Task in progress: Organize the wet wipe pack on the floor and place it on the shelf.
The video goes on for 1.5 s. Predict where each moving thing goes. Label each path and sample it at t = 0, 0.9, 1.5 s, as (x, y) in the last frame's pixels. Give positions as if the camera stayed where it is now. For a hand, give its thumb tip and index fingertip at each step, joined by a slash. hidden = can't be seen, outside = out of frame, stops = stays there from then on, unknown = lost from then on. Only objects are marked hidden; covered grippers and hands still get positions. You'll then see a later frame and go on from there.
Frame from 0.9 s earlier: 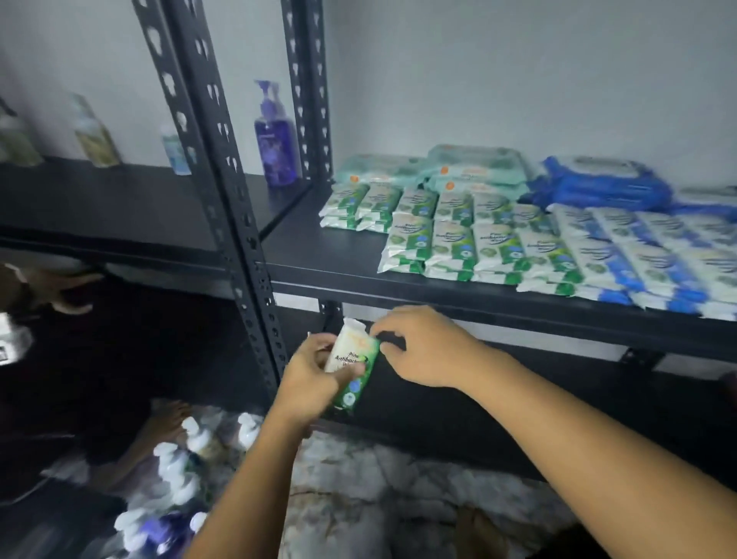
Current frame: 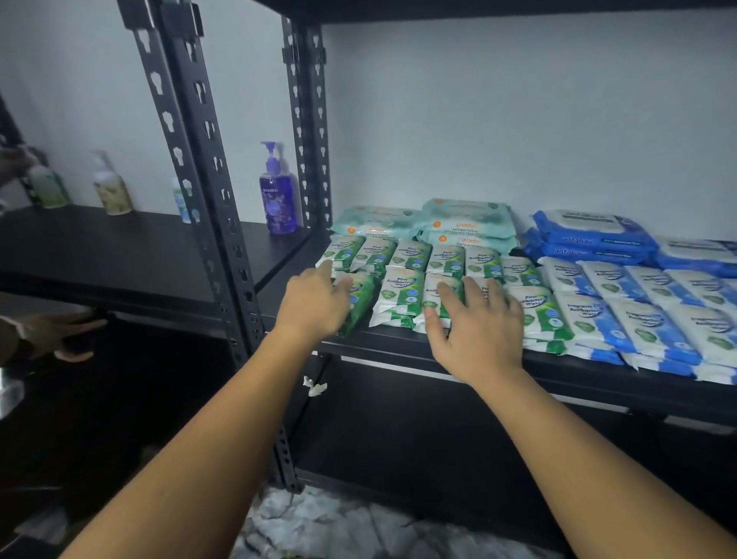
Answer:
green and white wet wipe pack: (355, 301) (362, 285) (359, 289)
left hand: (345, 275)/(333, 275) (345, 309)/(358, 287) (326, 353)/(325, 294)

